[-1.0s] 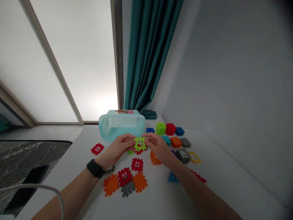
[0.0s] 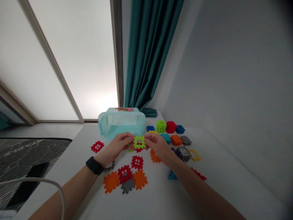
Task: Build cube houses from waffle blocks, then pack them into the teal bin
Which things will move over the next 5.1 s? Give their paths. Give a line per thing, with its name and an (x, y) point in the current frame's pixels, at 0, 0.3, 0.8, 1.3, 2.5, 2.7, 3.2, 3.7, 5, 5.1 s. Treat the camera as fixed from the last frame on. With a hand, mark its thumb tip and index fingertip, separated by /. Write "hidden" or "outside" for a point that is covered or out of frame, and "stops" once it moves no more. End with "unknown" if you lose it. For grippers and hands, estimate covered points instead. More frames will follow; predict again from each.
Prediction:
lime green window waffle tile: (140, 142) (140, 141) (140, 140) (140, 141) (142, 144) (143, 146) (141, 142) (142, 142) (163, 122) (163, 122)
left hand: (136, 138)/(135, 141) (136, 141)/(137, 139) (136, 147)/(137, 138) (133, 145)/(134, 138) (135, 146)/(139, 140) (136, 147)/(139, 144) (135, 139)/(136, 144) (139, 149)/(137, 137) (137, 152)/(140, 147) (137, 152)/(140, 148)
right hand: (144, 140)/(143, 139) (147, 143)/(144, 143) (148, 145)/(143, 147) (147, 138)/(144, 134) (144, 141)/(142, 138) (143, 141)/(143, 140) (146, 139)/(144, 135) (146, 140)/(145, 136) (167, 129)/(164, 123) (168, 127)/(165, 122)

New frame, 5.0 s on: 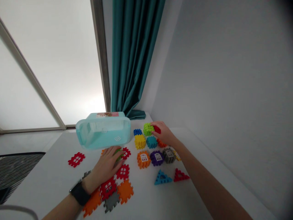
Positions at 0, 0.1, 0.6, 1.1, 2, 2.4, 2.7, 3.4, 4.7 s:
lime green window waffle tile: (120, 155) hidden hidden hidden hidden hidden hidden (117, 153) (122, 147)
left hand: (123, 160)/(125, 154) (122, 161)/(126, 155) (122, 160)/(126, 154) (122, 160)/(127, 154) (122, 160)/(126, 154) (122, 160)/(127, 154) (121, 161)/(126, 155) (117, 160)/(118, 151) (118, 147)/(118, 148)
right hand: (152, 132)/(150, 127) (154, 130)/(151, 125) (151, 128)/(149, 125) (151, 128)/(148, 125) (151, 128)/(149, 124) (149, 131)/(146, 126) (141, 137)/(136, 133) (131, 150)/(126, 146) (128, 148)/(127, 149)

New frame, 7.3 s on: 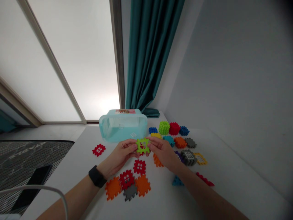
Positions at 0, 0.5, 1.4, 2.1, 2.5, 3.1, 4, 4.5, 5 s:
lime green window waffle tile: (143, 146) (143, 146) (142, 145) (141, 142) (142, 144) (142, 145) (153, 137) (166, 122) (165, 121)
left hand: (139, 146)/(141, 146) (138, 146)/(139, 144) (141, 150)/(141, 146) (139, 149)/(137, 138) (138, 150)/(137, 140) (138, 151)/(138, 140) (137, 156)/(140, 153) stops
right hand: (146, 144)/(142, 140) (146, 143)/(143, 142) (149, 145)/(146, 146) (148, 150)/(145, 145) (147, 150)/(145, 147) (147, 150)/(145, 147) (157, 142)/(153, 137) (171, 128)/(168, 125) (170, 126)/(168, 124)

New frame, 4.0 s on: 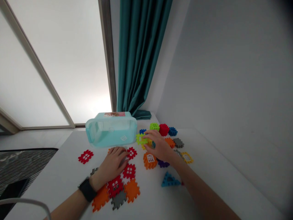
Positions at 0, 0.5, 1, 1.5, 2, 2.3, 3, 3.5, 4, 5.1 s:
lime green window waffle tile: (142, 139) (155, 124) stops
red window waffle tile: (129, 171) (129, 171) (129, 171) (129, 171) (129, 171) (129, 171) (129, 171) (129, 171) (129, 171) (127, 165)
left hand: (127, 160)/(130, 157) (127, 160)/(130, 156) (127, 161)/(130, 157) (127, 161)/(130, 156) (128, 160)/(130, 156) (127, 161)/(130, 157) (127, 161)/(130, 157) (126, 158)/(130, 157) (124, 156)/(127, 157) (122, 173)/(126, 160)
right hand: (146, 145)/(142, 140) (160, 130)/(158, 127) (159, 128)/(158, 126) (159, 128)/(157, 125) (159, 128)/(157, 125) (159, 128)/(157, 126) (159, 129)/(157, 126) (153, 142)/(148, 138) (141, 150)/(136, 147) (141, 151)/(137, 150)

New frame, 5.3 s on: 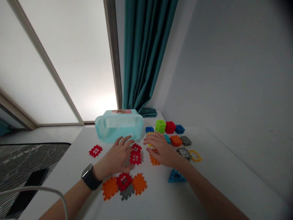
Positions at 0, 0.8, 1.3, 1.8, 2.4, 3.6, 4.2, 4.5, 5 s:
red window waffle tile: (136, 158) (137, 150) (137, 148) (137, 148) (138, 149) stops
left hand: (131, 166)/(134, 152) (131, 155)/(133, 146) (133, 153)/(133, 143) (133, 154)/(133, 144) (134, 155)/(134, 144) (135, 154)/(135, 144) (135, 147)/(137, 148) stops
right hand: (148, 149)/(143, 147) (141, 157)/(138, 151) (143, 156)/(141, 144) (145, 154)/(144, 146) (146, 155)/(144, 146) (144, 154)/(140, 149) (144, 147)/(141, 148) (143, 146)/(140, 147) (146, 146)/(143, 147)

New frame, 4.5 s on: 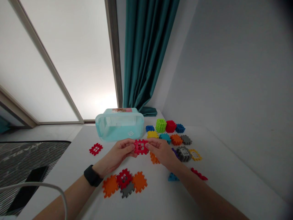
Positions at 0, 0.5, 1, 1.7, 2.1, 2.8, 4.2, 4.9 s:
red window waffle tile: (141, 147) (141, 146) (138, 145) (139, 146) (140, 146) (169, 126) (172, 122) (172, 122)
left hand: (137, 146)/(138, 147) (137, 147)/(138, 147) (137, 152)/(134, 142) (137, 152)/(136, 141) (139, 154)/(137, 142) (137, 157)/(140, 151) (135, 159)/(140, 150) (135, 159)/(139, 150)
right hand: (144, 144)/(141, 145) (147, 144)/(143, 146) (147, 150)/(143, 149) (144, 153)/(142, 148) (145, 152)/(141, 147) (171, 131)/(169, 127) (176, 126)/(173, 123) (176, 127)/(173, 123)

